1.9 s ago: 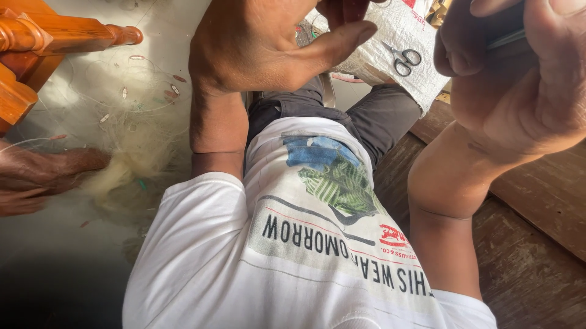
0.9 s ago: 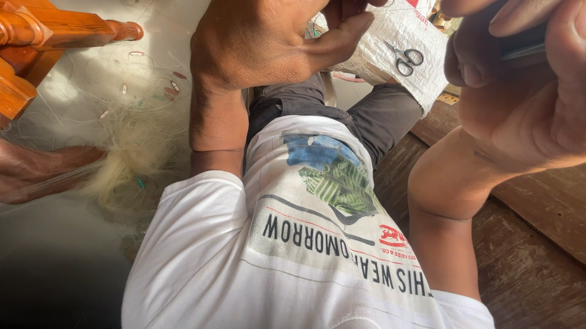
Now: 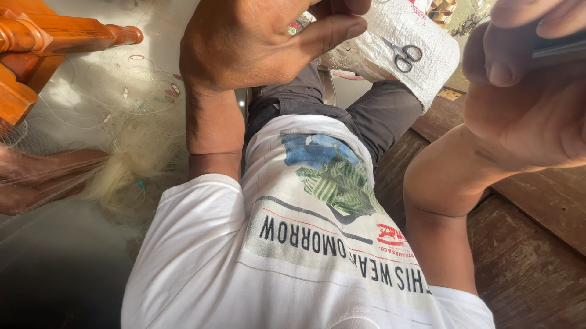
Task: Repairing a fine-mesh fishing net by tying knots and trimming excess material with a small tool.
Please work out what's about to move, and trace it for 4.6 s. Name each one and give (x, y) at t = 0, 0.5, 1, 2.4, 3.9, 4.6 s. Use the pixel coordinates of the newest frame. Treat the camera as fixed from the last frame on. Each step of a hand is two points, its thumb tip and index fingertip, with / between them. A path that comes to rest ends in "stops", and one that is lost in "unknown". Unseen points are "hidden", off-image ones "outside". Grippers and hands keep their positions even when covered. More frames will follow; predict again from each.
fine-mesh fishing net: (298, 26) (311, 33) (343, 9) outside outside outside
black netting needle: (554, 48) (561, 78) (472, 40) outside hidden hidden
left hand: (362, 21)/(354, 5) (364, 25)/(358, 21) (351, 12)/(338, 2) (223, 4)/(219, 6) (20, 105)/outside (274, 33)/outside
right hand: (581, 88)/(548, 41) outside/(557, 84) (488, 16)/(461, 16) outside (214, 50)/(191, 15) (188, 135)/(185, 125)

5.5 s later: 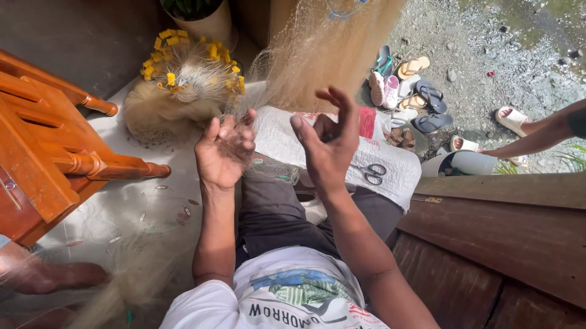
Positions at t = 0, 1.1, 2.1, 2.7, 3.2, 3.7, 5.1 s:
fine-mesh fishing net: (288, 78) (300, 72) (285, 68) (274, 71) (270, 77) (253, 84) (257, 141)
left hand: (215, 120)/(223, 136) (258, 103)/(256, 120) (225, 97)/(237, 95) (249, 96)/(249, 91) (243, 94)/(247, 101) (265, 120)/(235, 110) (241, 109)/(237, 113)
right hand: (292, 119)/(325, 89) (301, 135)/(297, 132) (296, 123)/(293, 111) (323, 155)/(321, 144) (345, 168)/(344, 157) (342, 175)/(340, 166) (315, 179)/(316, 168)

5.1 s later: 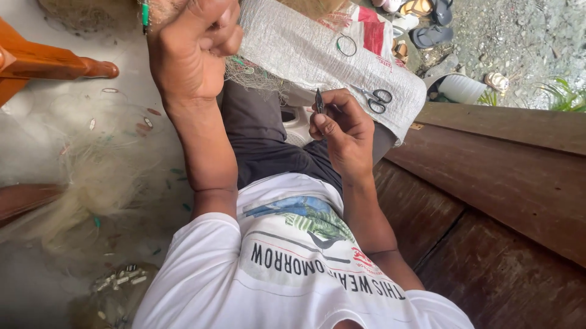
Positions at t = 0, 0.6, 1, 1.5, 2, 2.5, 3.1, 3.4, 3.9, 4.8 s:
fine-mesh fishing net: (247, 59) (252, 60) (243, 60) (175, 34) (233, 45) (241, 54) (239, 57) (239, 50) (164, 16) (150, 24)
black netting needle: (319, 105) (327, 112) (322, 112) (368, 98) (334, 113) (327, 120) (323, 129) (345, 117) (402, 84) outside
left hand: outside/(216, 7) (224, 5)/(209, 17) (227, 10)/(223, 6) (216, 10)/(217, 0) outside (243, 1)/(263, 9) (231, 6)/(241, 28) outside/(247, 15) (239, 11)/outside (230, 28)/outside
right hand: (319, 116)/(321, 101) (328, 114)/(324, 106) (328, 108)/(328, 113) (374, 96)/(371, 90) (334, 120)/(333, 108) (331, 120)/(328, 117) (326, 126)/(318, 123) (328, 115)/(325, 122) (416, 87)/(410, 70) outside

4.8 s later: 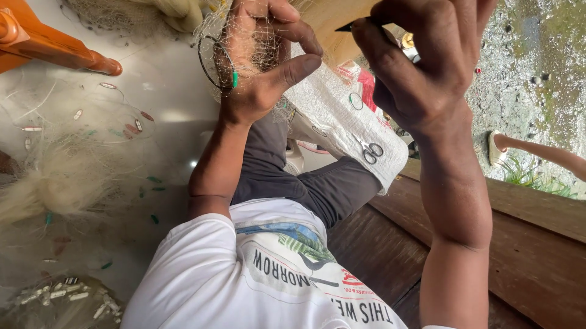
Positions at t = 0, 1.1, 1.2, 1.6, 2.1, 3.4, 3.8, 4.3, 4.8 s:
fine-mesh fishing net: (256, 46) (266, 51) (267, 50) (268, 36) (269, 32) (262, 37) (257, 34) (260, 39) (255, 41)
black netting needle: (364, 26) (348, 59) (345, 63) (295, 85) (329, 115) (394, 115) (365, 207) (406, 192) (440, 180)
left hand: (316, 64)/(293, 21) (332, 74)/(314, 23) (328, 72)/(312, 23) (309, 58)/(295, 11) (305, 64)/(292, 14) (309, 53)/(299, 1) (309, 43)/(302, 1) (316, 44)/(317, 29) (306, 36)/(313, 31)
right hand: (352, 27)/(357, 30) (338, 85)/(322, 76) (323, 88)/(312, 80) (276, 143)/(279, 149) (343, 95)/(345, 75) (408, 165)/(414, 148) (418, 242)/(433, 237) (393, 212)/(392, 204) (450, 188)/(448, 178)

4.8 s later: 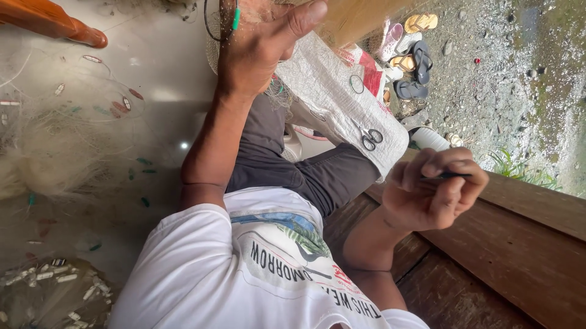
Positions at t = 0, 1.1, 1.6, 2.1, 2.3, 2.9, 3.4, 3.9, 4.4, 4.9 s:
fine-mesh fishing net: (256, 16) (259, 25) (263, 26) (264, 30) (265, 32) (273, 38) (281, 44) (293, 48) (287, 42) (263, 31)
black netting needle: (446, 175) (434, 164) (408, 130) (344, 75) (344, 72) (360, 59) (360, 48) (364, 29) (370, 38) (524, 166)
left hand: (314, 14)/(320, 9) (313, 17)/(320, 21) (316, 22)/(326, 9) (321, 24)/(332, 11) (325, 25)/(338, 2) (336, 32)/(343, 19) (348, 49)/(354, 40) (357, 63)/(352, 36) (336, 57)/(337, 36) (321, 22)/(332, 3)
right hand: (455, 184)/(455, 173) (441, 169)/(450, 150) (418, 133)/(428, 104) (352, 55)/(362, 12) (356, 47)/(357, 13) (383, 44)/(398, 5) (419, 31)/(419, 8) (412, 55)/(426, 32) (426, 40)/(423, 7) (559, 198)/(574, 174)

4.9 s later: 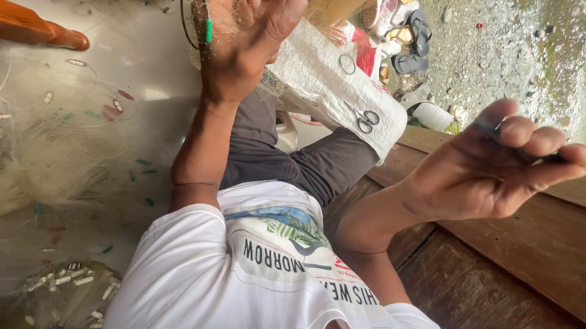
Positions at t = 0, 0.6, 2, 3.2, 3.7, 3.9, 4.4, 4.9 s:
fine-mesh fishing net: (233, 23) (242, 24) (225, 33) (265, 48) (276, 56) (280, 61) (282, 69) (246, 41)
black netting needle: (526, 148) (462, 171) (436, 50) (411, 85) (405, 104) (400, 112) (377, 130) (363, 140)
left hand: (294, 8)/outside (313, 26)/(317, 20) (285, 1)/(290, 35) outside/(301, 15) (280, 6)/(307, 19) (283, 10)/(310, 21) (284, 19)/(310, 25) (287, 14)/(307, 33)
right hand: (565, 180)/(581, 155) (481, 174)/(482, 156) (444, 75)/(465, 55) (388, 66)/(394, 64) (384, 87)/(392, 82) (380, 96)/(387, 91) (364, 122)/(364, 112) (353, 135)/(349, 126)

